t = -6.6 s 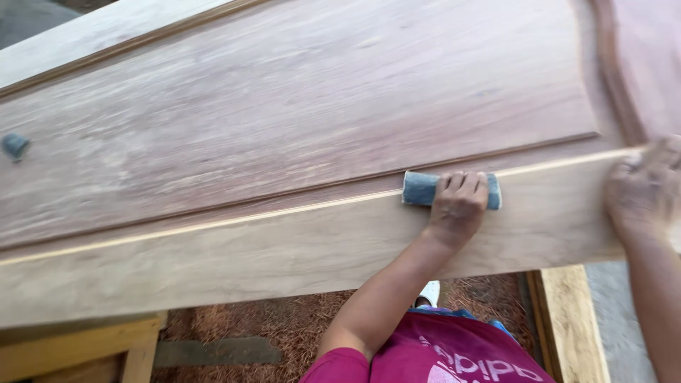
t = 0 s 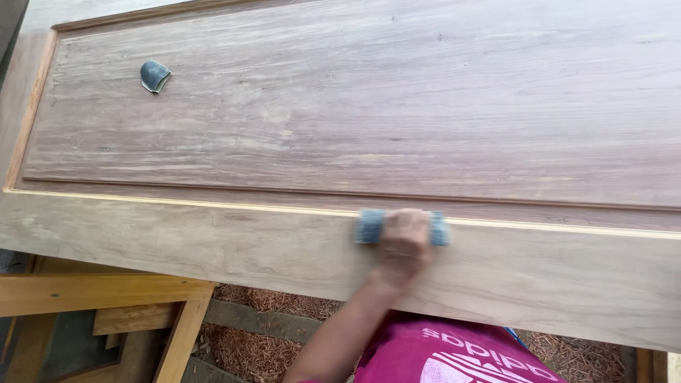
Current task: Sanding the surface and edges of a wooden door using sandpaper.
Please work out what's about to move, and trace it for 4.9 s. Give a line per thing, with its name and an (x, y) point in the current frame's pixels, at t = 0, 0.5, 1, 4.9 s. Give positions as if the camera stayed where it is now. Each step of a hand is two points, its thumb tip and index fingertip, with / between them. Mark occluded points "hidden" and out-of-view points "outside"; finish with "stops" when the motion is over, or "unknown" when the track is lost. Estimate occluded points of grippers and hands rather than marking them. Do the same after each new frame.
folded blue-gray sandpaper: (402, 228) (464, 232) (423, 224) outside
left hand: (430, 225)/(422, 220) (367, 244)/(348, 211) (316, 239)/(295, 225) unknown

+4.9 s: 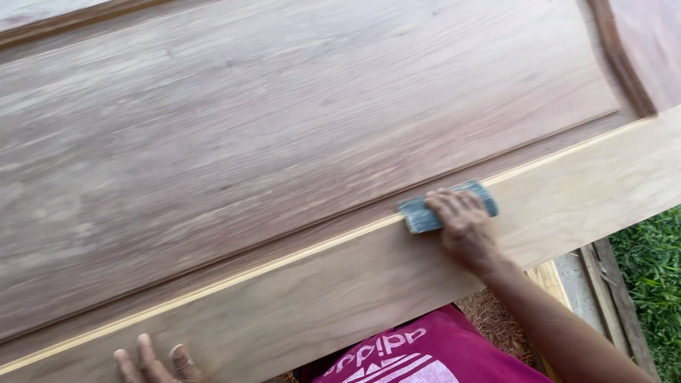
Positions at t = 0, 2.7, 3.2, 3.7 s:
folded blue-gray sandpaper: (448, 206) (246, 270) (279, 225) (222, 249)
right hand: (452, 212)/(429, 199) (253, 279)/(223, 265) (281, 225)/(278, 220) (209, 253)/(209, 248)

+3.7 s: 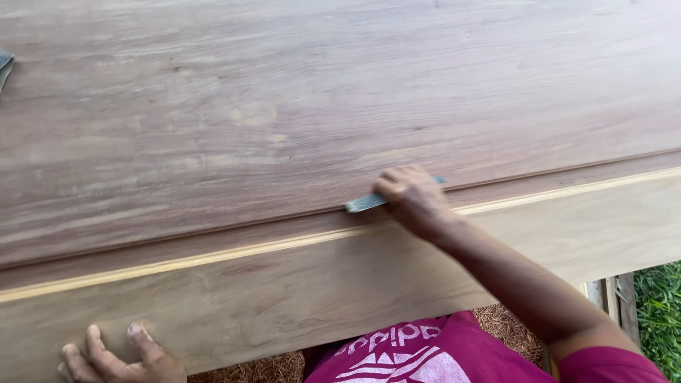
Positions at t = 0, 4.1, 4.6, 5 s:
folded blue-gray sandpaper: (394, 194) (644, 155) (504, 182) (563, 175)
right hand: (378, 196)/(379, 191) (627, 142)/(631, 148) (497, 177)/(492, 170) (557, 171)/(552, 163)

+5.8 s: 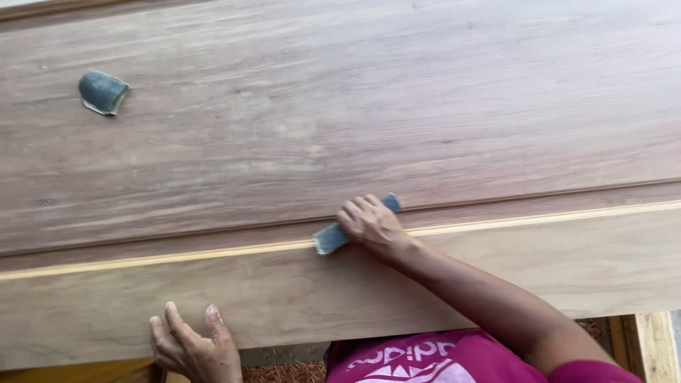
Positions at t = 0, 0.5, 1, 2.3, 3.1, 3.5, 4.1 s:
folded blue-gray sandpaper: (356, 223) (479, 218) (388, 222) (419, 221) (548, 205) (345, 225) (433, 221)
left hand: (212, 309)/(165, 306) (192, 297)/(155, 298) unknown
right hand: (353, 218)/(352, 215) (471, 208)/(465, 208) (386, 216)/(381, 210) (418, 213)/(413, 213) (532, 184)/(531, 196) (346, 214)/(341, 212) (427, 212)/(425, 205)

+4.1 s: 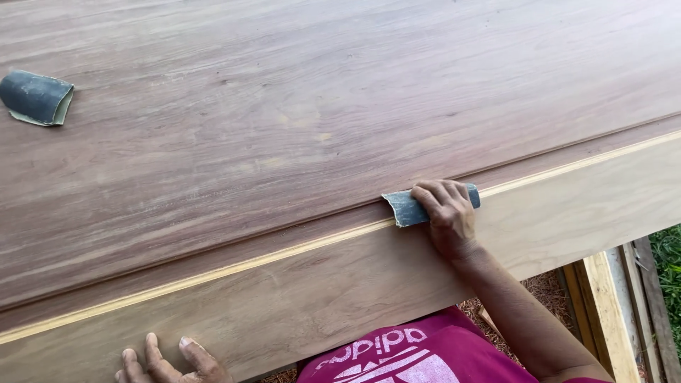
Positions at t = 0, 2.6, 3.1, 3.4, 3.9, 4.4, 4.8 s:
folded blue-gray sandpaper: (430, 203) (554, 161) (516, 171) (653, 144) (640, 126) (553, 177) (487, 194)
right hand: (422, 195)/(420, 188) (537, 151)/(530, 146) (505, 169)/(497, 161) (644, 133)/(638, 131) (638, 122)/(634, 116) (536, 188)/(533, 171) (550, 187)/(559, 154)

